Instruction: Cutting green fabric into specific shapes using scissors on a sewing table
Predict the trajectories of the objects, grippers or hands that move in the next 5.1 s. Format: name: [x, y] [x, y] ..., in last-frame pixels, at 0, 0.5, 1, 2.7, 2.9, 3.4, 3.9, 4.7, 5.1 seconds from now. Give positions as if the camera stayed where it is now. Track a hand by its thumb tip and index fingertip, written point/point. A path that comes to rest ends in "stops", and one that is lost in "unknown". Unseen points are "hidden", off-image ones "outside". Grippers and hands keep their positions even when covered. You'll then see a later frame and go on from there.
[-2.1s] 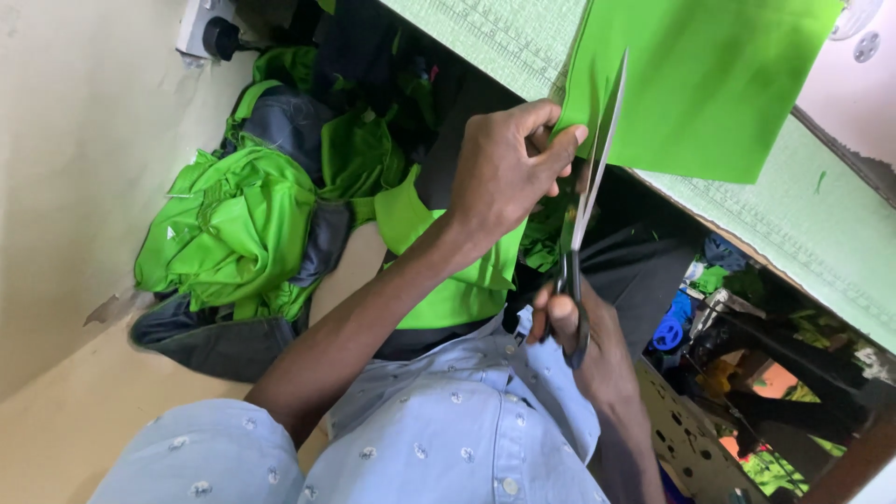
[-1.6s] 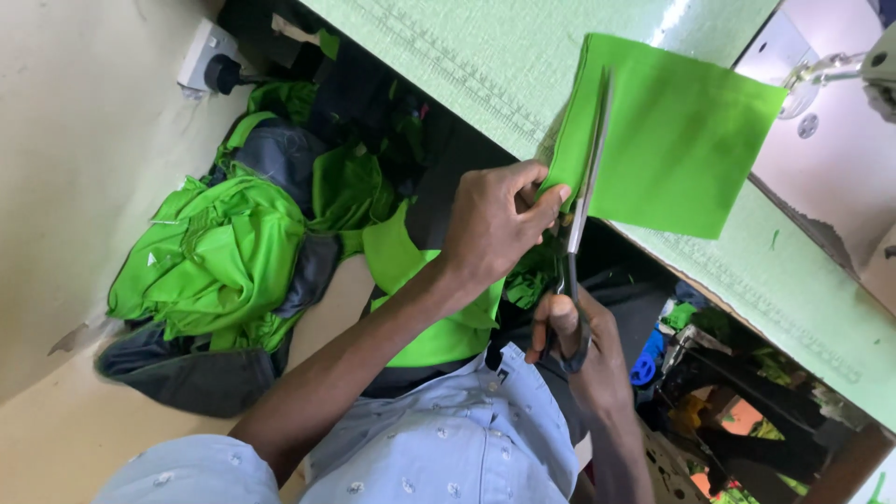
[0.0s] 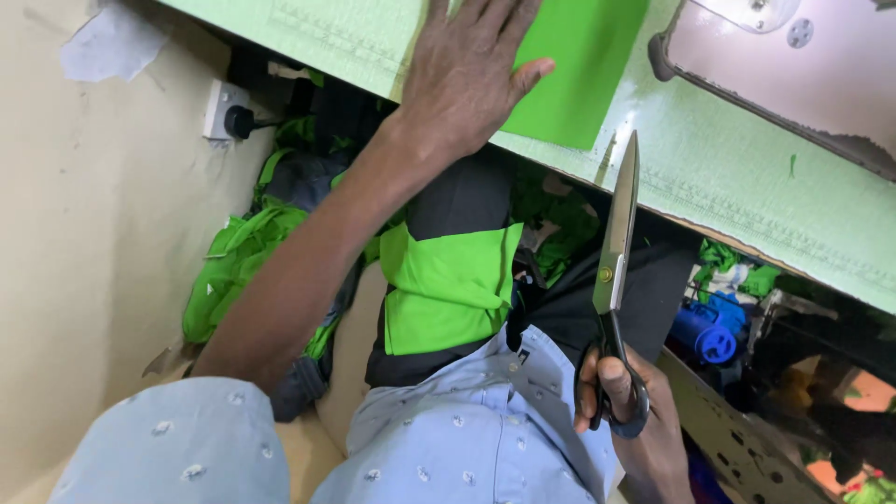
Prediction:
black-handled tailor scissors: [609, 280] [583, 259] [584, 213] [584, 203] [574, 224] [574, 199] [579, 160] [635, 209] [641, 160]
folded green fabric piece: [560, 67] [563, 80] [560, 87] hidden [565, 89] [562, 90] [551, 88] stops
left hand: [556, 64]/outside [548, 68]/outside [546, 77]/[521, 4] unknown
right hand: [608, 357]/[577, 367] [591, 338]/[552, 352] [566, 292]/[548, 297] [557, 276]/[559, 305] [546, 299]/[541, 325] [543, 268]/[543, 299] [546, 233]/[554, 267] [595, 294]/[605, 301] [632, 257]/[689, 252]

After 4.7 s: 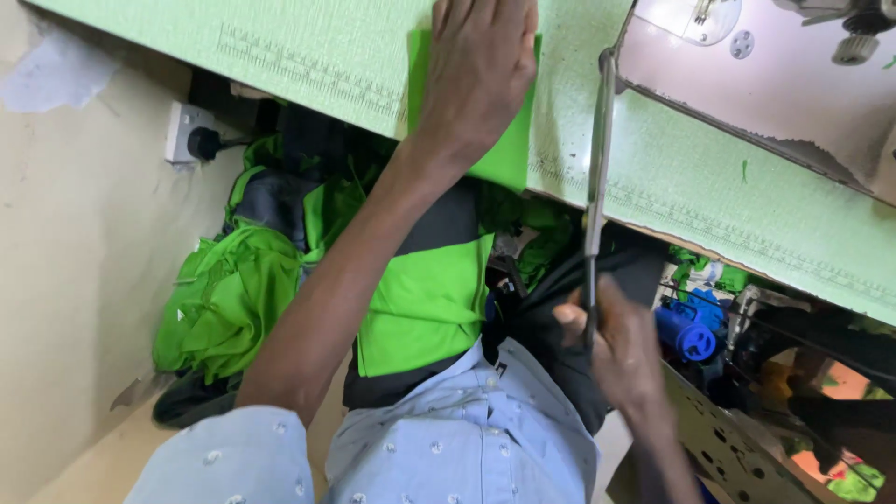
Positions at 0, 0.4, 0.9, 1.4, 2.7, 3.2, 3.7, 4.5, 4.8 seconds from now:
black-handled tailor scissors: [594, 221] [598, 173] [766, 202] [804, 166] stops
folded green fabric piece: [500, 111] [500, 112] [482, 44] [484, 23] outside outside hidden hidden hidden
right hand: [559, 307]/[571, 313] [593, 269]/[649, 261] [715, 259]/[716, 288] [533, 182]/[557, 155] outside outside outside outside [783, 211]/[800, 213]

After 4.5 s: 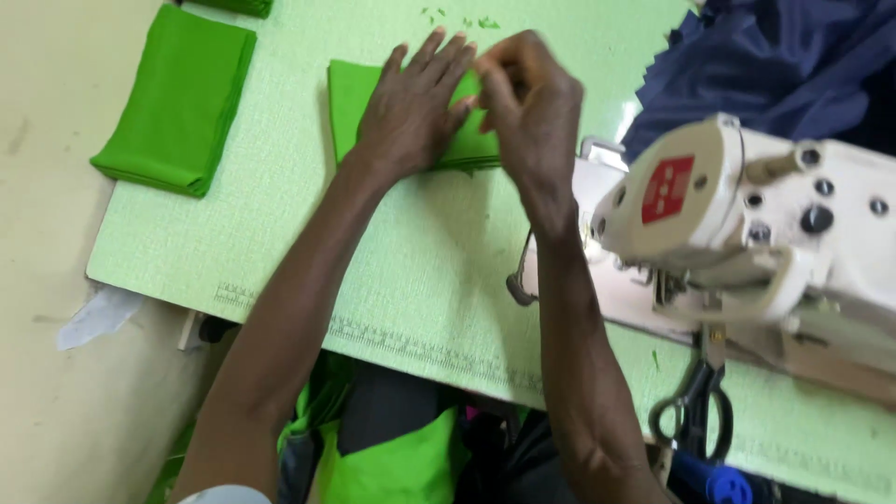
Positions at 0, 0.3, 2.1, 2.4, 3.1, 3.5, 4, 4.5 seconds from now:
black-handled tailor scissors: [707, 364] [707, 364] [494, 398] [500, 384] [501, 361] [500, 362] [496, 363] [493, 350]
stack of green fabric pieces: [413, 115] [378, 241] hidden hidden hidden [391, 262] stops
left hand: [474, 100]/[472, 43] [440, 221]/[423, 168] unknown
right hand: [488, 72]/[486, 76] [693, 403]/[708, 406] [486, 485]/[480, 499] [473, 459]/[499, 474] [464, 439]/[517, 448] [466, 438]/[519, 459] [467, 440]/[511, 459] [457, 428]/[512, 448]

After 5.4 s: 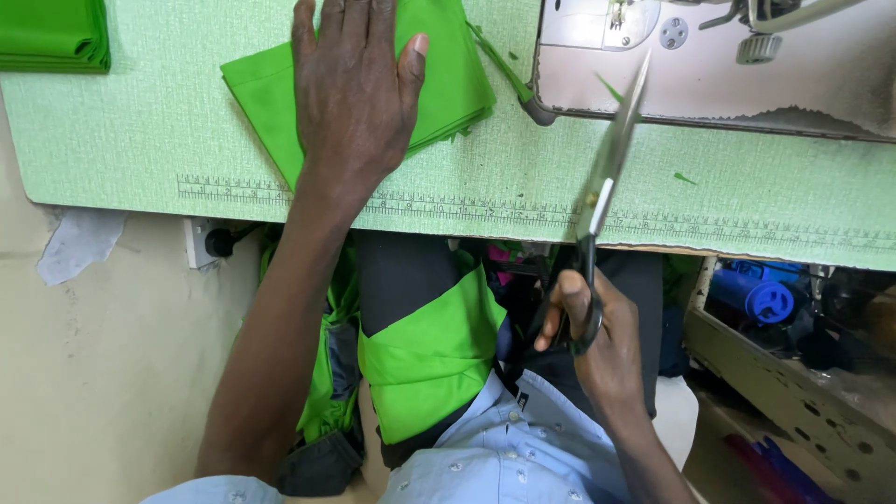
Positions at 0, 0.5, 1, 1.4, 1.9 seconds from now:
black-handled tailor scissors: [595, 207] [526, 224] [519, 197] [527, 196] [517, 189]
right hand: [560, 279]/[553, 311] [518, 316]/[543, 330] [493, 288]/[551, 287] [508, 279]/[555, 299] [502, 278]/[539, 285]

